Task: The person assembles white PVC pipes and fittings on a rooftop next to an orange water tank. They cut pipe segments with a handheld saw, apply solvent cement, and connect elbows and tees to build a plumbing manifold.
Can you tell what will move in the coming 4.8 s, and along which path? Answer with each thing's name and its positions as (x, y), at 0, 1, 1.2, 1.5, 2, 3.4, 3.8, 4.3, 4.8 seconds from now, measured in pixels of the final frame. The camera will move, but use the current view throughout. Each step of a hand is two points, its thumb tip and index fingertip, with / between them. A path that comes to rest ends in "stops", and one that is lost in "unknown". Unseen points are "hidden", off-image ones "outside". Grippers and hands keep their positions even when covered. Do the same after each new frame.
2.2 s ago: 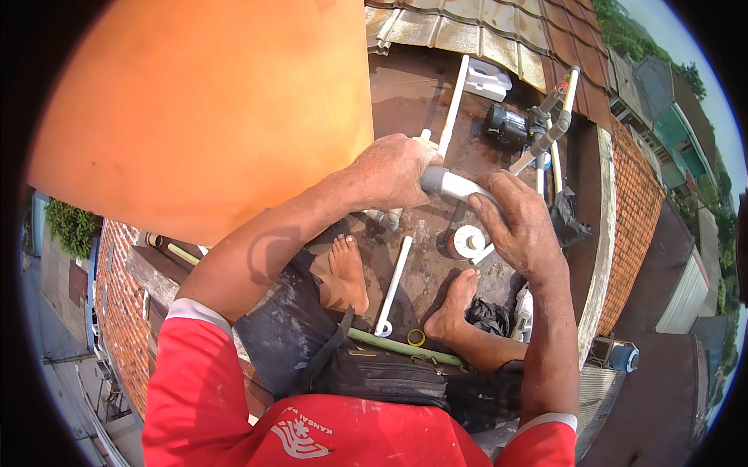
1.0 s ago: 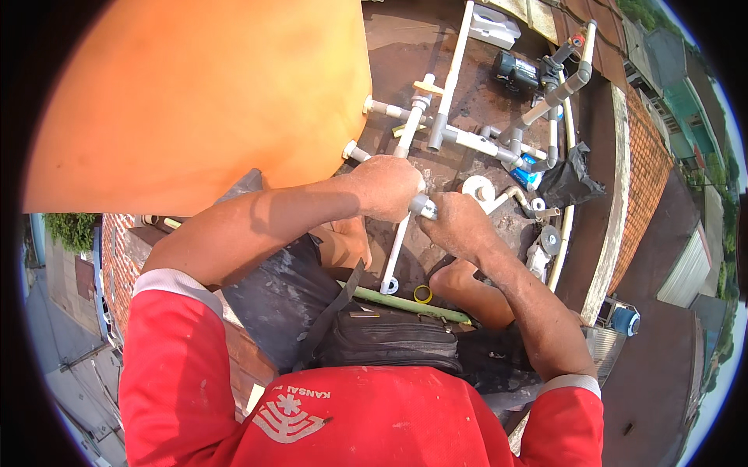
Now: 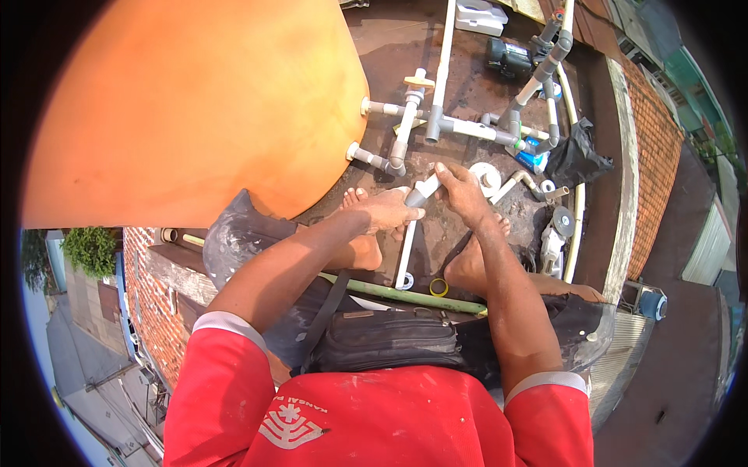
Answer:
short white pipe with gray coupling: (423, 191) (461, 185) (461, 183) (466, 176) (463, 175) (452, 171) (434, 172) (418, 178) (401, 161)
cement can cap with applicator: (490, 179) (514, 173) (511, 170) (513, 172) (510, 157) (505, 154) (512, 176) (486, 173) (465, 175)
left hand: (424, 210)/(414, 213) (463, 198)/(455, 204) (466, 193)/(460, 202) (469, 184)/(468, 194) (458, 191)/(446, 180) (444, 169)/(459, 186) (439, 187)/(441, 190) (429, 194)/(425, 194) (416, 175)/(410, 179)
right hand: (438, 167)/(437, 182) (514, 168)/(520, 166) (518, 162)/(514, 165) (520, 161)/(517, 164) (514, 152)/(522, 149) (513, 147)/(508, 149) (512, 171)/(522, 168) (488, 174)/(494, 166) (472, 172)/(476, 176)

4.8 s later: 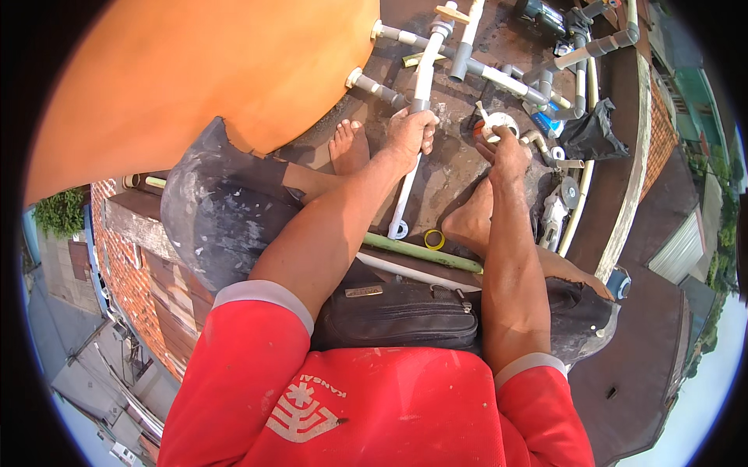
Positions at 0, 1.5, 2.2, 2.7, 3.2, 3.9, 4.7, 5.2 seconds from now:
short white pipe with gray coupling: (421, 98) (398, 87) (412, 86) (412, 93) (406, 83) (400, 82) (402, 85) (410, 93)
cement can cap with applicator: (489, 127) (465, 104) (531, 137) (510, 130) (490, 129) (444, 109) (448, 104) (455, 106)
left hand: (436, 117)/(428, 120) (418, 105)/(409, 109) (429, 105)/(422, 106) (427, 111)/(422, 113) (424, 100)/(418, 103) (417, 98)/(412, 104) (419, 104)/(415, 104) (425, 110)/(419, 110)
right hand: (495, 125)/(496, 130) (458, 108)/(474, 107) (529, 136)/(544, 137) (506, 130)/(514, 129) (497, 132)/(493, 132) (451, 114)/(443, 113) (455, 105)/(448, 103) (453, 105)/(456, 108)

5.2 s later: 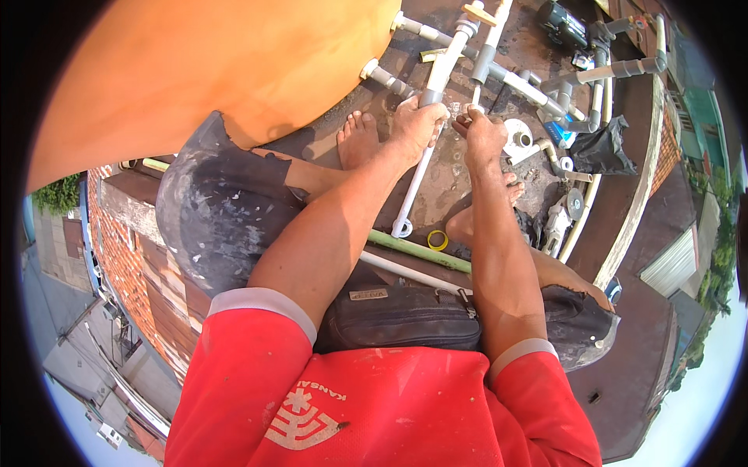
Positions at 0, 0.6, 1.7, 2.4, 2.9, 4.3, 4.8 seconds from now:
short white pipe with gray coupling: (434, 90) (455, 106) (467, 104) stops
cement can cap with applicator: (476, 107) (519, 128) (525, 141) hidden hidden hidden (522, 137)
left hand: (447, 109)/(441, 109) (462, 128)/(455, 130) (473, 123)/(469, 125) (483, 114)/(468, 122) (483, 118)/(471, 119) (402, 272)/(392, 265) (393, 272)/(395, 258)
right hand: (474, 106)/(476, 109) (520, 134)/(527, 137) (521, 140)/(533, 137) (492, 53)/(492, 68) (489, 54)/(492, 66) (493, 147)/(499, 152) (432, 255)/(438, 249)

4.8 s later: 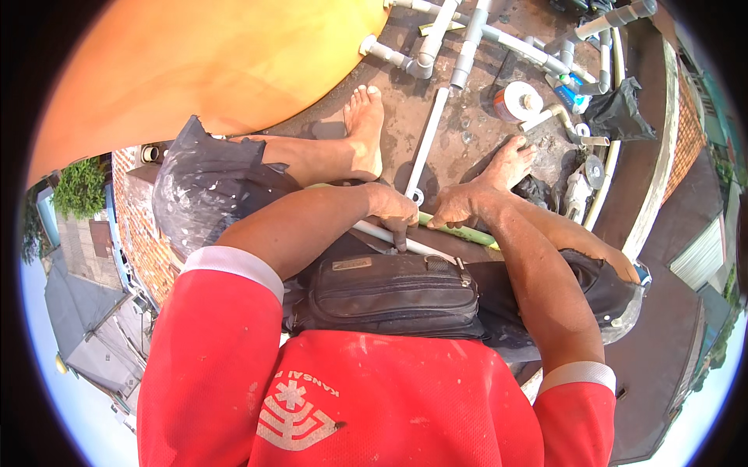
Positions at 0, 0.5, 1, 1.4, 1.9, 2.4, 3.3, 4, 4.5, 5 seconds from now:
straight white PVC pipe length: (427, 142) (427, 142) (440, 146) (439, 157) (438, 157) (439, 157) (460, 150) (520, 67) (521, 200) (641, 125)
left hand: (399, 250)/(402, 236) (398, 244)/(397, 229) (386, 229)/(389, 222) (391, 243)/(399, 231) (399, 241)/(396, 238) (402, 238)/(401, 235) (411, 172)/(396, 179) outside (262, 4)/(139, 65) (385, 50)/outside
right hand: (438, 231)/(446, 224) (424, 184)/(436, 196) (421, 172)/(427, 179) (424, 189)/(430, 194) (421, 187)/(426, 195) (419, 182)/(424, 196) (423, 168)/(423, 170) (485, 194)/(515, 139) (550, 306)/(588, 281) (646, 223)/(648, 222)

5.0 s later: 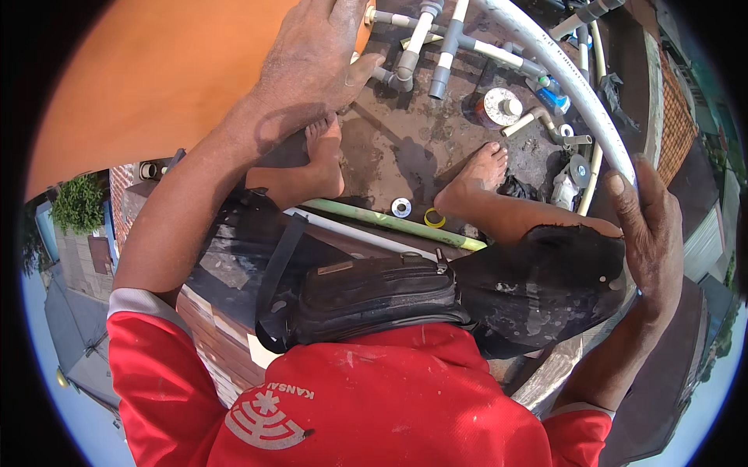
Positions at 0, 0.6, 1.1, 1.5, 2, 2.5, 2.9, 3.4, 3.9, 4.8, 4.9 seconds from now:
straight white PVC pipe length: (575, 84) (638, 243) (643, 309) (686, 210) (419, 172) (416, 175) (416, 176) (417, 176) (416, 174) (416, 172) (410, 184)
left hand: (366, 62)/(366, 3) (373, 280)/(358, 272) (360, 247)/(353, 242) (380, 249)/(376, 250) (393, 250)/(381, 253) (388, 245)/(382, 249) (391, 237)/(385, 244) (390, 238)/(383, 244) (389, 237)/(381, 244) (387, 238)/(384, 246) (384, 242)/(380, 249)
right hand: (603, 170)/(612, 176) (638, 206)/(639, 212) (634, 290)/(634, 291) (637, 218)/(628, 198) (401, 207)/(410, 205) (398, 204)/(402, 204) (397, 202)/(403, 203) (397, 202)/(404, 204) (398, 200)/(403, 203) (399, 193)/(406, 195) (397, 202)/(408, 207)

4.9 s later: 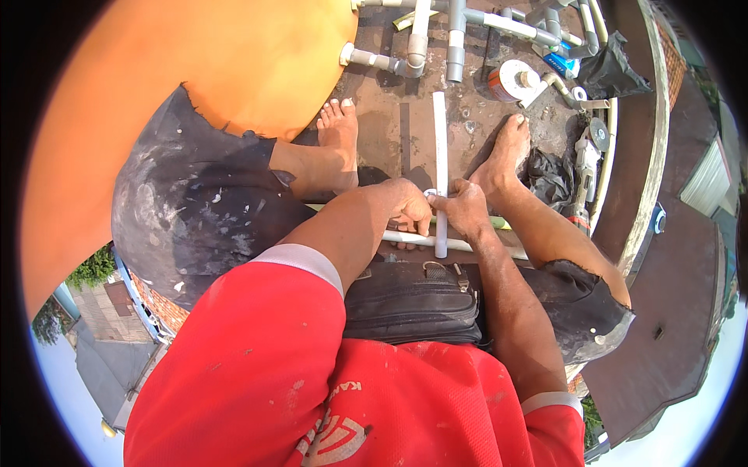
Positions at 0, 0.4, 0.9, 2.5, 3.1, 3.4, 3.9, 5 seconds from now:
straight white PVC pipe length: (442, 173) (481, 164) (519, 90) (611, 162) (476, 148) (444, 150) (461, 128) (550, 147)
left hand: (422, 235)/(418, 242) (479, 143)/(474, 156) (547, 34)/(543, 51) (522, 134)/(531, 170) (499, 133)/(486, 150) (478, 151)/(454, 159) (496, 117)/(474, 120) (609, 108)/(586, 147)
right hand: (432, 195)/(443, 197) (465, 174)/(470, 177) (478, 162)/(477, 162) (694, 180)/(671, 156) (542, 116)/(531, 119) (565, 114)/(551, 114) (522, 93)/(530, 99) (666, 60)/(665, 65)

